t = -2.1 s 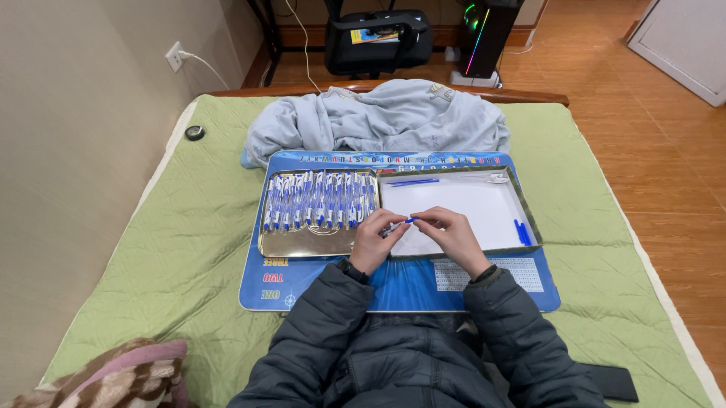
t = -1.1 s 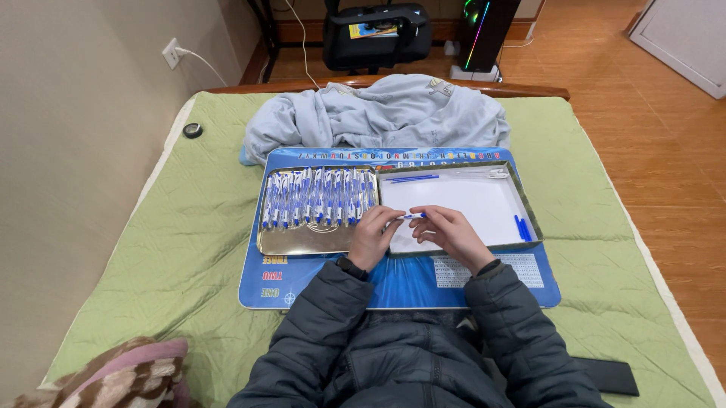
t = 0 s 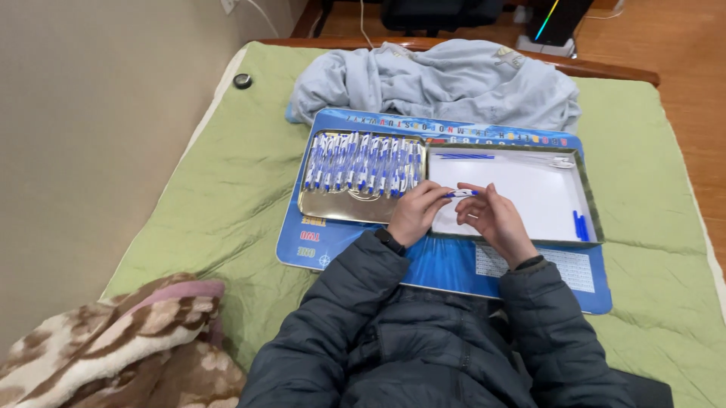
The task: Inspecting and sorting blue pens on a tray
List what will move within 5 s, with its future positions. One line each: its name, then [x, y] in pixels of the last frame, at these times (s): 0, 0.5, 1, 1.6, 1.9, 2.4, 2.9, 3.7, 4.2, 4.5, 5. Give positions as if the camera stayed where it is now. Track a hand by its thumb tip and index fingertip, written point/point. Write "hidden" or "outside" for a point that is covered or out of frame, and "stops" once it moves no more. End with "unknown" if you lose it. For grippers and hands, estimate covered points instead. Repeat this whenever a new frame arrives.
blue and white pen: [451, 195] [446, 192] [351, 135] [359, 147] [342, 108] [351, 158] hidden hidden hidden hidden hidden
clear pen barrel with white clip: hidden hidden hidden hidden hidden hidden hidden hidden hidden [534, 144] [446, 183]
left hand: [449, 198]/[454, 191] [447, 198]/[450, 187] [353, 144]/[348, 136] [362, 152]/[350, 137] [345, 121]/[335, 105] [353, 154]/[359, 152] [292, 107]/[252, 82] [312, 123]/[329, 107] [297, 137]/[351, 157] [309, 141]/[321, 105] [432, 175]/[448, 169]
right hand: [490, 186]/[458, 185] [480, 190]/[460, 181] [474, 195]/[458, 189] [468, 197]/[453, 191] [467, 198]/[453, 193] [466, 200]/[452, 196] [466, 200]/[451, 198] [551, 172]/[553, 161] [550, 166]/[557, 161] [533, 154]/[540, 150] [446, 191]/[448, 174]

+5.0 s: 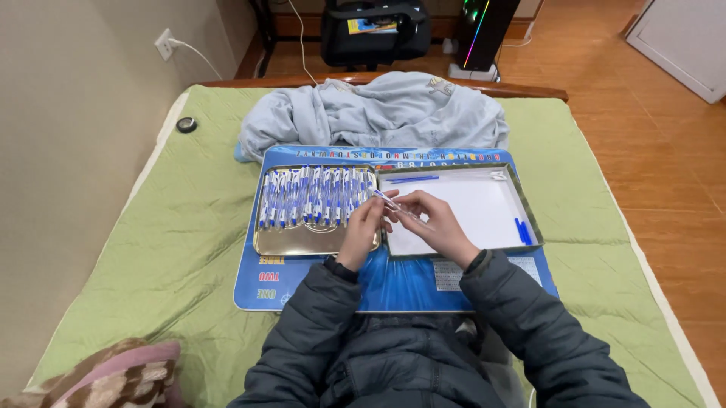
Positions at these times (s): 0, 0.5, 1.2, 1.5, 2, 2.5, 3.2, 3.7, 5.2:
clear pen barrel with white clip: [395, 206] [381, 216] [392, 225] [393, 227] [394, 228] [384, 222] [390, 219] [380, 209] [371, 220]
left hand: [381, 201]/[395, 193] [393, 220]/[389, 210] [400, 229]/[400, 223] [399, 233]/[397, 228] [399, 232]/[396, 227] [395, 226]/[391, 219] [391, 225]/[397, 215] [380, 214]/[383, 206] [386, 216]/[391, 197]
right hand: [395, 214]/[395, 198] [396, 250]/[394, 239] [394, 256]/[396, 256] [426, 244]/[427, 246] [404, 258]/[407, 254] [404, 238]/[404, 234] [412, 214]/[408, 209] [422, 195]/[429, 188] [422, 206]/[416, 190]

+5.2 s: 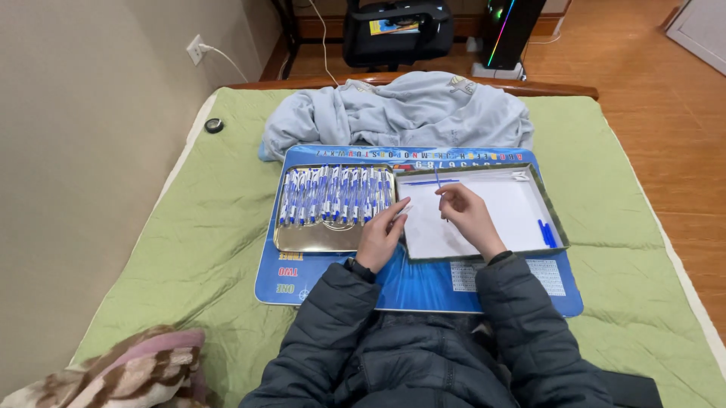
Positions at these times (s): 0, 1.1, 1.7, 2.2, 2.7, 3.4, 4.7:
blue ink refill: [439, 187] [419, 217] [430, 204] [435, 205] [431, 209] hidden hidden
left hand: [406, 218]/[411, 199] [392, 207]/[395, 207] [407, 218]/[405, 205] [412, 224]/[418, 213] [408, 227]/[409, 214] [411, 226]/[413, 218] [411, 226]/[414, 219]
right hand: [443, 208]/[437, 193] [427, 221]/[418, 213] [456, 197]/[448, 192] [458, 195]/[451, 191] [452, 197]/[446, 196] [489, 196]/[492, 191] [467, 220]/[466, 208]

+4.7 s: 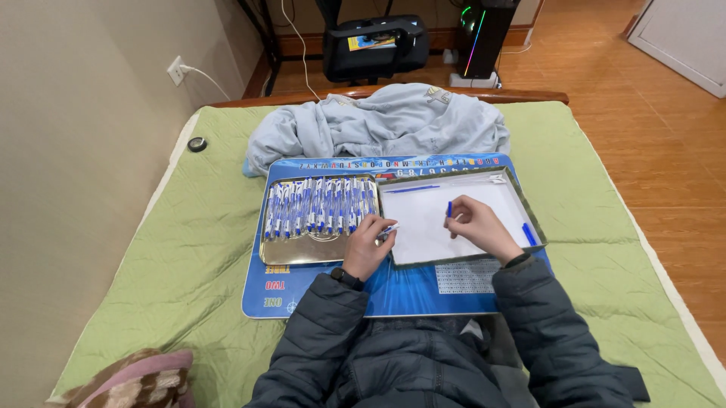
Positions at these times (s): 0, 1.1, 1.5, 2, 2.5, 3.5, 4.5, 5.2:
clear pen barrel with white clip: [386, 231] [387, 233] [385, 232] [386, 235] [390, 234] [396, 235] [395, 228] [368, 210]
blue pen grip section: [449, 211] [409, 217] [408, 218] [410, 221] [412, 224] hidden hidden hidden
left hand: [393, 233]/[396, 225] [395, 234]/[398, 226] [393, 232]/[397, 225] [393, 233]/[398, 226] [395, 236]/[401, 227] [397, 236]/[403, 231] [396, 232]/[395, 225] [367, 214]/[372, 207]
right hand: [447, 224]/[445, 212] [409, 214]/[410, 213] [402, 219]/[407, 218] [406, 221]/[410, 222] [400, 227]/[403, 228] [404, 232]/[400, 232] [420, 212]/[406, 216] [419, 213]/[407, 218]

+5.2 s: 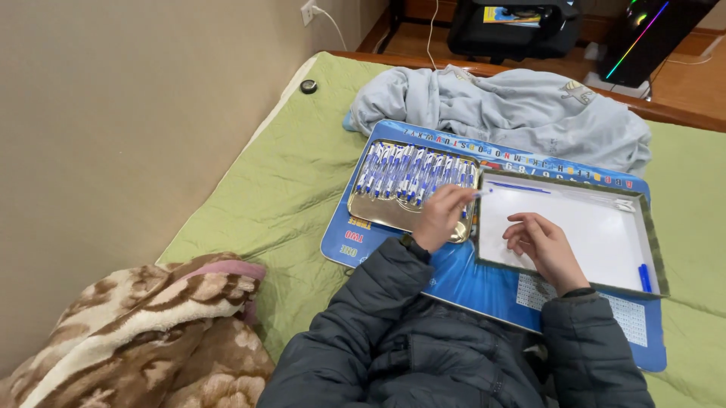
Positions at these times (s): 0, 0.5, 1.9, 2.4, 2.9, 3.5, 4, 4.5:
clear pen barrel with white clip: [472, 196] [374, 157] hidden hidden hidden hidden hidden hidden
clear pen barrel with white clip: hidden hidden hidden hidden hidden hidden [608, 217] [501, 224]
left hand: [469, 200]/[478, 194] [382, 154]/[375, 151] [504, 265]/[503, 252] [489, 266]/[489, 257] [490, 261]/[487, 258] [488, 260]/[486, 256] [501, 255]/[503, 249] [490, 231]/[494, 222]
right hand: [527, 217]/[509, 217] [519, 221]/[505, 223] [574, 271]/[581, 274] [570, 271]/[574, 273] [603, 228]/[599, 213] [606, 218]/[609, 215] [600, 221]/[605, 215] [505, 232]/[501, 221]

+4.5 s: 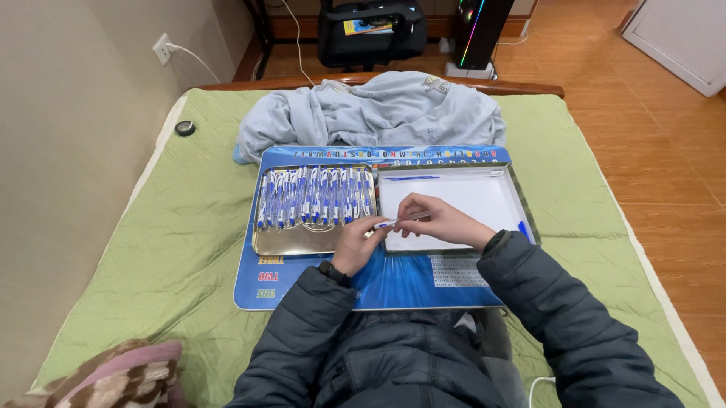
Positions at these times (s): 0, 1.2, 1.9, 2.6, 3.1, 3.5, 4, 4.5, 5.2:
clear pen barrel with white clip: [397, 221] [375, 213] [383, 224] [374, 222] [370, 218] stops
blue ink refill: [413, 178] [413, 178] [413, 178] [413, 178] [413, 178] [407, 178] [413, 180] [433, 207] [410, 191]
left hand: [392, 229]/[393, 220] [373, 219]/[369, 211] [393, 228]/[387, 217] [385, 221]/[378, 217] [381, 219]/[376, 214] [380, 220]/[375, 214] [380, 219]/[375, 213] [380, 220]/[376, 215] [374, 218]/[376, 205]
right hand: [400, 228]/[395, 219] [420, 234]/[419, 232] [403, 222]/[394, 216] [393, 227]/[386, 203] [417, 192]/[416, 184] [419, 196]/[418, 184] [420, 196]/[420, 186] [441, 207]/[442, 204] [420, 194]/[408, 187]

